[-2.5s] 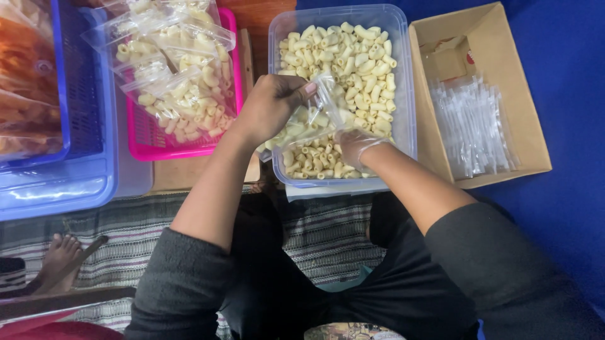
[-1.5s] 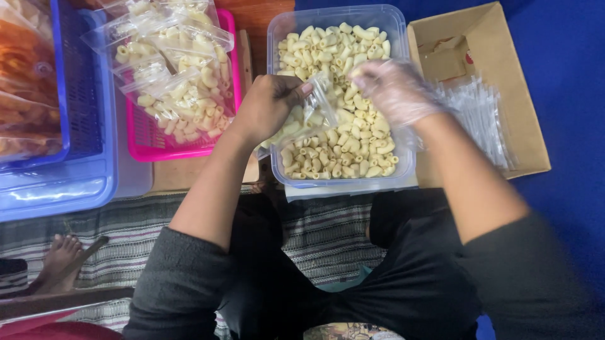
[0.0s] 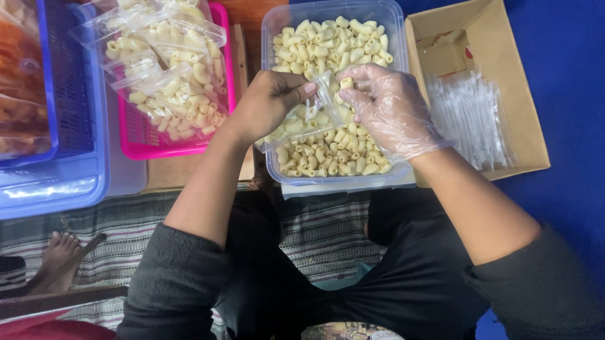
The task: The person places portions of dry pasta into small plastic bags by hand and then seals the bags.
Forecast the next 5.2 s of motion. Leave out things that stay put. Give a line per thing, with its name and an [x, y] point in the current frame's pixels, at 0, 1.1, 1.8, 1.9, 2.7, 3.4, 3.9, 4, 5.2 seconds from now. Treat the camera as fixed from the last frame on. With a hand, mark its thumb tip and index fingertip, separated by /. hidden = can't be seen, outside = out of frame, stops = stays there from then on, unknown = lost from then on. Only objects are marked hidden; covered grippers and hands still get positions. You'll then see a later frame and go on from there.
small clear zip bag of macaroni: [306, 115] [306, 126] [306, 120] [304, 128] [297, 121] [297, 138] [299, 140] [297, 138] [302, 133]
left hand: [312, 88]/[314, 105] [318, 98]/[319, 113] [317, 96]/[323, 112] [318, 102]/[322, 116] [311, 89]/[318, 105] [317, 102]/[317, 116] [323, 104]/[319, 125] [322, 99]/[318, 121] [324, 110]/[321, 124]
right hand: [342, 90]/[338, 76] [331, 106]/[331, 108] [332, 99]/[317, 97] [330, 111]/[321, 103] [322, 115]/[305, 87] [328, 106]/[336, 106] [318, 126]/[316, 119] [320, 117]/[319, 112] [312, 137]/[310, 121]

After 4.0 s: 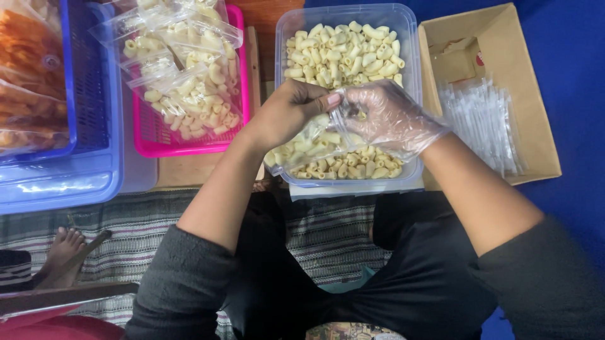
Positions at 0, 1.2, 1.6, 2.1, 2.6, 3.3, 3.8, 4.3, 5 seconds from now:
small clear zip bag of macaroni: [312, 138] [317, 133] [319, 124] [317, 137] [318, 122] [317, 127] [317, 128] [316, 128] [311, 114]
left hand: [339, 99]/[334, 121] [339, 110]/[336, 124] [338, 86]/[340, 104] [338, 110]/[335, 122] [329, 84]/[305, 111] [329, 99]/[326, 109] [332, 100]/[326, 112] [330, 97]/[325, 110] [319, 78]/[294, 102]
right hand: [335, 117]/[334, 112] [327, 137]/[324, 122] [350, 125]/[330, 99] [348, 142]/[324, 115] [362, 157]/[385, 157] [359, 158]/[360, 151] [316, 151]/[342, 147] [334, 130]/[356, 140] [340, 99]/[328, 87]

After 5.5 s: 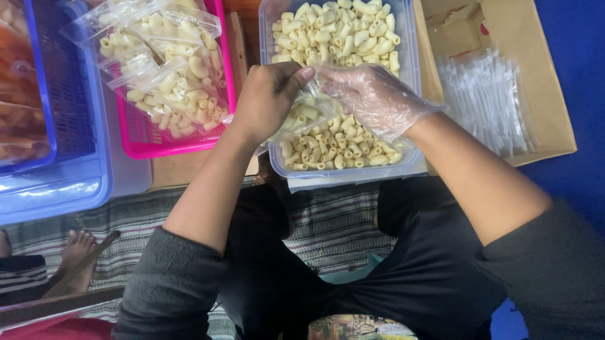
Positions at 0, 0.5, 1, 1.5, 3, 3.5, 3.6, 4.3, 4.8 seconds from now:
small clear zip bag of macaroni: [301, 111] [300, 99] [289, 104] [291, 107] [310, 118] [299, 145] [296, 150] [296, 144] [296, 117]
left hand: [312, 71]/[287, 98] [297, 52]/[280, 87] [286, 50]/[278, 83] [293, 51]/[281, 86] [333, 92]/[327, 66] [335, 126]/[338, 110] [330, 134]/[334, 121] [329, 126]/[331, 114] [317, 84]/[308, 83]
right hand: [323, 87]/[313, 70] [320, 65]/[327, 64] [318, 97]/[314, 72] [307, 101]/[316, 75] [342, 63]/[326, 73] [353, 122]/[325, 110] [358, 134]/[328, 113] [344, 110]/[332, 100] [357, 80]/[356, 81]

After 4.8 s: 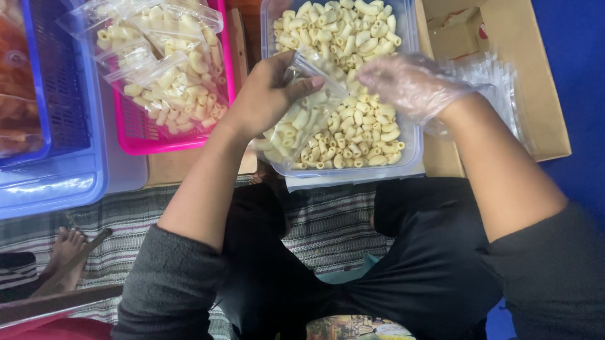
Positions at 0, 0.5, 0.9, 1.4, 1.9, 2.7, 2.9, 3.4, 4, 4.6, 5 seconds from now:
small clear zip bag of macaroni: [299, 115] [299, 110] [311, 112] [320, 104] [323, 94] [330, 75] [326, 85] [335, 85] [325, 101] [320, 106] [326, 99]
left hand: [321, 82]/[312, 81] [319, 68]/[307, 83] [327, 67]/[314, 78] [322, 64]/[313, 71] [318, 52]/[315, 59] [307, 38]/[306, 44] [311, 43]/[310, 48] [309, 42]/[305, 53] [307, 41]/[304, 53] [316, 54]/[314, 62] [316, 55]/[312, 61]
right hand: [360, 79]/[358, 81] [327, 87]/[324, 72] [334, 75]/[332, 74] [323, 87]/[321, 47] [324, 114]/[314, 81] [300, 82]/[317, 60] [330, 35]/[318, 30] [338, 24]/[335, 33] [327, 40]/[331, 42] [324, 56]/[326, 53] [331, 46]/[326, 48]

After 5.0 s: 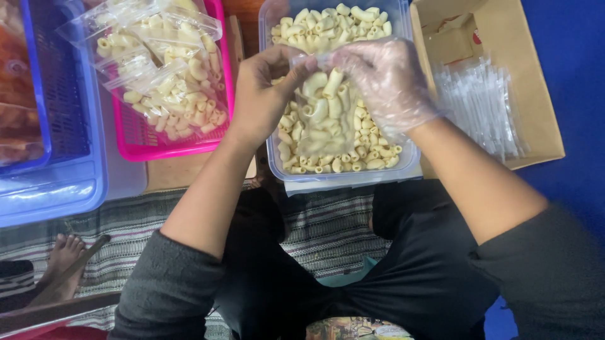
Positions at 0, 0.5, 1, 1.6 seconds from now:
small clear zip bag of macaroni: [324, 106] [318, 110] [320, 98] [313, 91]
left hand: [314, 64]/[311, 69] [316, 71]/[309, 76] [317, 97]/[295, 95] [259, 116]/[253, 88]
right hand: [329, 55]/[324, 57] [319, 66]/[317, 64] [333, 42]/[324, 41] [331, 46]/[326, 43]

